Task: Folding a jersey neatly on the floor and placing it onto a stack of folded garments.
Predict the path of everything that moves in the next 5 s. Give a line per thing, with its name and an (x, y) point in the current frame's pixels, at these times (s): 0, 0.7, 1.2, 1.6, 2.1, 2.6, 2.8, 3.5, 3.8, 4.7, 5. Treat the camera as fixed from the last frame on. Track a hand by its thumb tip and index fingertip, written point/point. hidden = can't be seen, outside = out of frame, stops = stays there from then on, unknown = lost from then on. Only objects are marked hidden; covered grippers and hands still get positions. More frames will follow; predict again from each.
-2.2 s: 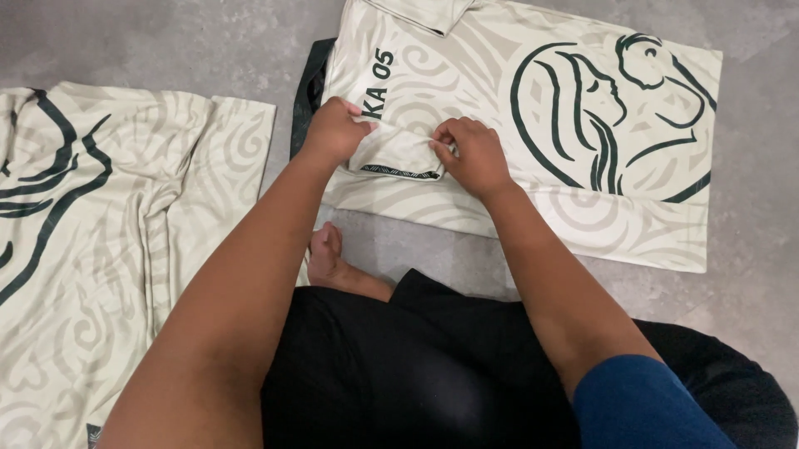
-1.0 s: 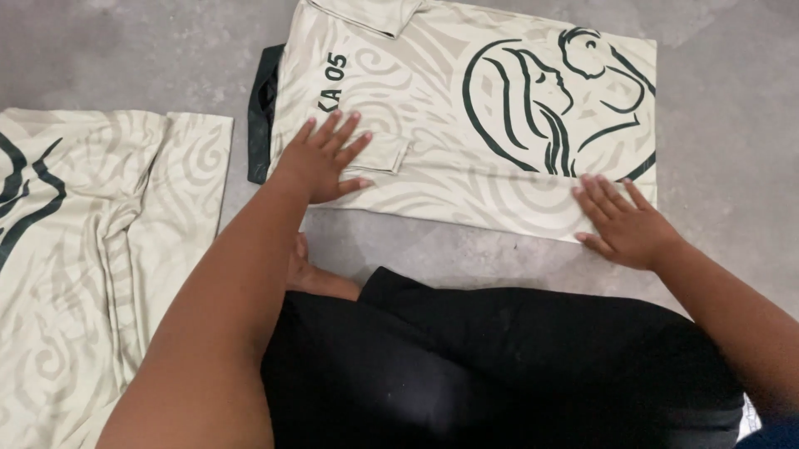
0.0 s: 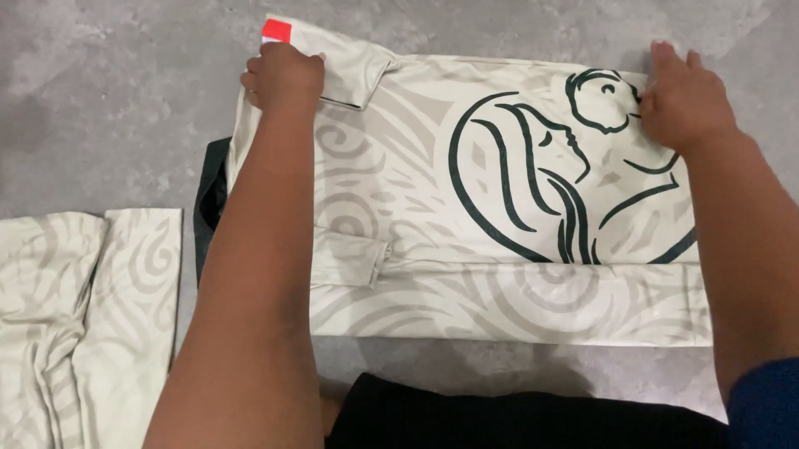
cream patterned polo jersey with dark collar: (459, 200) (476, 225) (481, 284) (477, 288) (463, 252) (464, 245) (468, 248) (478, 262) (471, 245) (477, 237) (490, 265)
left hand: (320, 54)/(273, 56) (297, 53)/(285, 72) (258, 175)/(270, 164) (307, 284)/(280, 277) (244, 99)/(247, 138) (335, 187)/(265, 138) (339, 231)/(329, 212) (317, 284)/(327, 250) (328, 268)/(337, 246) (329, 264)/(321, 251) (328, 266)/(329, 246)
right hand: (652, 98)/(660, 45) (683, 159)/(685, 154) (688, 216)/(683, 206) (711, 216)/(695, 207) (691, 211)/(676, 212) (696, 214)/(684, 205) (684, 215)/(678, 213) (711, 220)/(698, 207) (677, 165)/(699, 171) (728, 156)/(712, 149) (776, 149)/(770, 129)

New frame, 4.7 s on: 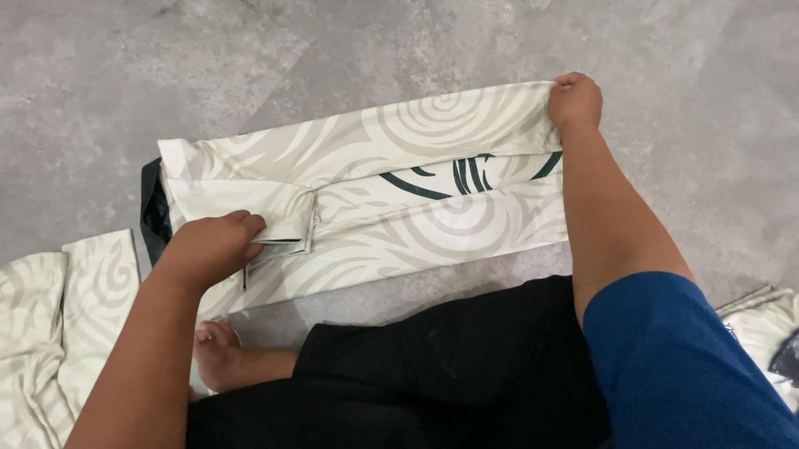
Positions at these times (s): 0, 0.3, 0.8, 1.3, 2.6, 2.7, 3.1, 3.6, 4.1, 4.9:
cream patterned polo jersey with dark collar: (368, 193) (369, 205) (356, 212) (350, 199) (345, 188) (345, 188) (345, 188) (357, 182) (363, 180) (362, 174)
left hand: (254, 246)/(246, 238) (250, 245)/(249, 230) (247, 250)/(246, 221) (178, 193)/(180, 189) (228, 164)/(197, 137) (228, 159)/(195, 132) (85, 145)/(102, 164) (196, 256)/(184, 245) (191, 235)/(174, 244) (207, 200)/(196, 196)
right hand: (563, 88)/(551, 86) (572, 71)/(563, 57) (282, 241)/(278, 226) (276, 191)/(284, 180) (313, 143)/(323, 102) (310, 139)/(325, 96) (347, 113)/(373, 76) (547, 183)/(574, 169) (556, 167)/(573, 173) (495, 177)/(504, 175)

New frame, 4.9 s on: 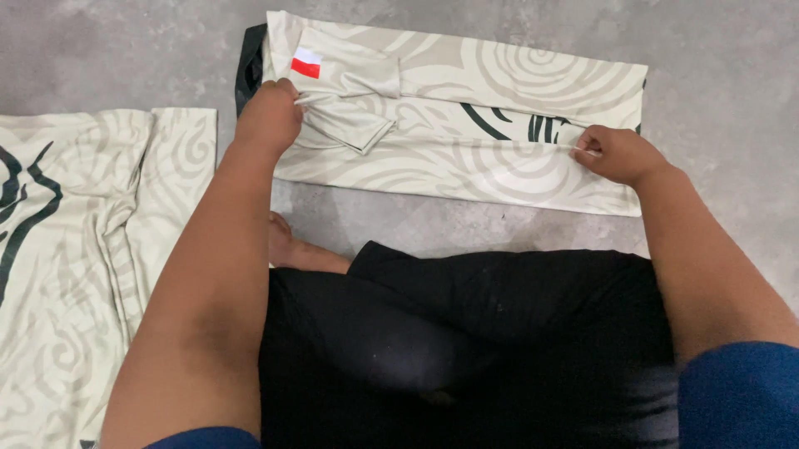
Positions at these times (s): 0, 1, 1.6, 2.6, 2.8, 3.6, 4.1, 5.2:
cream patterned polo jersey with dark collar: (452, 118) (451, 118) (453, 122) (453, 122) (453, 122) (476, 130) (489, 121) (467, 121)
left hand: (299, 107)/(288, 101) (333, 190)/(299, 169) (419, 184)/(424, 139) (560, 131)/(566, 102) (590, 118)/(588, 102) (617, 105)/(651, 107) (613, 75)/(624, 74) (534, 83)/(548, 75)
right hand: (575, 153)/(581, 154) (530, 176)/(541, 128) (470, 210)/(461, 161) (632, 211)/(669, 192) (629, 214)/(668, 194) (624, 218)/(641, 220) (609, 201)/(628, 188) (599, 188)/(602, 162)

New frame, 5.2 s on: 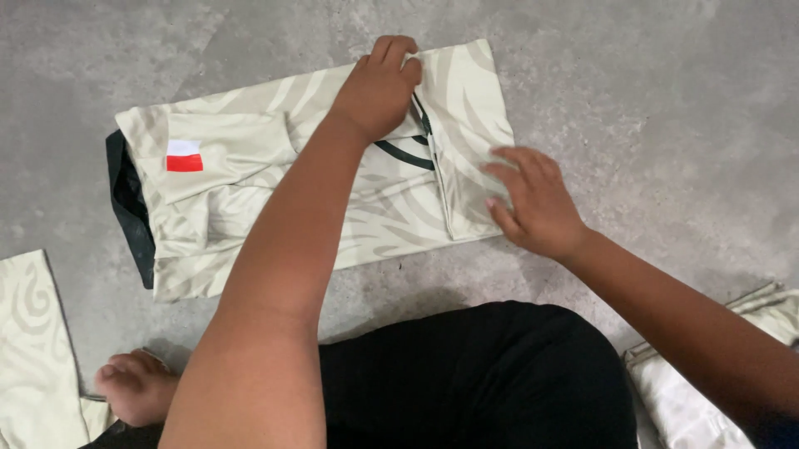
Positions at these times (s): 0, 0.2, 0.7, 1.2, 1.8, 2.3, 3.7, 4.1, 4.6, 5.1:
cream patterned polo jersey with dark collar: (312, 168) (315, 172) (317, 163) (346, 166) (382, 163) (339, 166) (298, 198) (297, 183) (304, 215) (304, 215)
left hand: (393, 87)/(408, 72) (485, 100)/(494, 77) (466, 85)/(503, 69) (459, 35)/(474, 33) (412, 106)/(420, 68) (246, 117)/(258, 65) (179, 228)/(201, 236) (182, 204)/(181, 200) (227, 240)/(224, 230) (204, 173)/(194, 165)
right hand: (490, 201)/(485, 168) (441, 221)/(427, 174) (493, 212)/(533, 170) (517, 202)/(512, 192) (479, 225)/(470, 208) (329, 252)/(316, 244) (304, 231)/(253, 183) (282, 218)/(305, 147) (364, 177)/(403, 150) (364, 144)/(386, 133)

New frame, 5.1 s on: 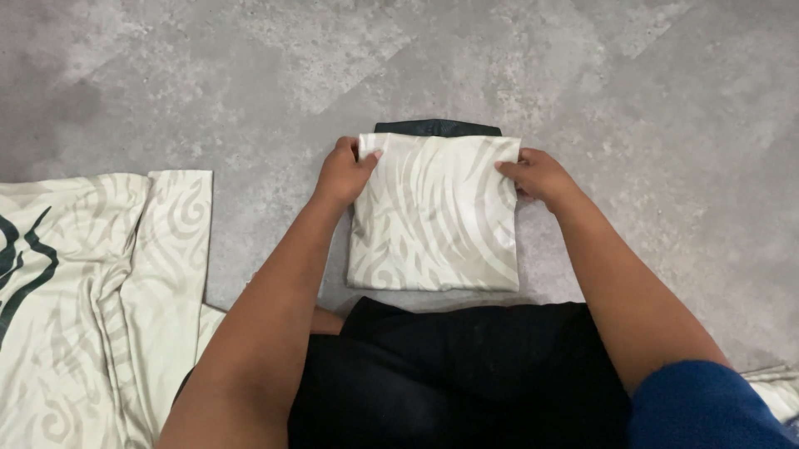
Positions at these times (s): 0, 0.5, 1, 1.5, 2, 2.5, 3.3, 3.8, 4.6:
cream patterned polo jersey with dark collar: (434, 208) (434, 203) (435, 204) (435, 204) (435, 201) (425, 185) (406, 175) (424, 169) (436, 175)
left hand: (378, 153)/(360, 144) (375, 143)/(369, 147) (381, 147)/(371, 135) (365, 151)/(363, 164) (370, 151)/(356, 149) (352, 149)/(345, 155) (468, 163)/(435, 151) (449, 136)/(449, 133) (364, 200)/(350, 199)
right hand: (497, 167)/(507, 164) (501, 156)/(506, 161) (500, 157)/(504, 152) (503, 163)/(507, 166) (489, 170)/(503, 163) (492, 158)/(496, 164) (494, 138)/(437, 152) (491, 159)/(468, 165) (490, 180)/(504, 179)

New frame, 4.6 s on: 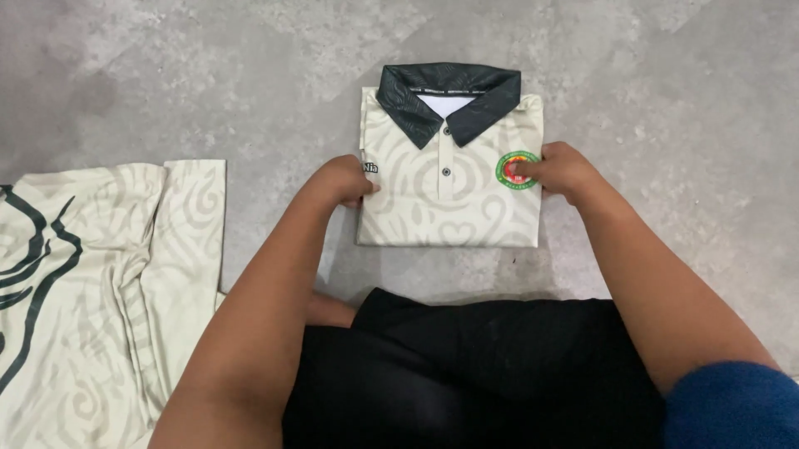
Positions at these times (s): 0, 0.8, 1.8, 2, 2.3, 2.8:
left hand: (376, 191)/(362, 190) (379, 158)/(368, 153) (405, 155)/(374, 123) (379, 125)/(346, 112) (382, 128)/(365, 127) (381, 131)/(367, 118)
right hand: (508, 170)/(524, 168) (519, 150)/(529, 153) (491, 143)/(517, 101) (512, 123)/(548, 102) (502, 126)/(516, 138) (526, 118)/(530, 103)

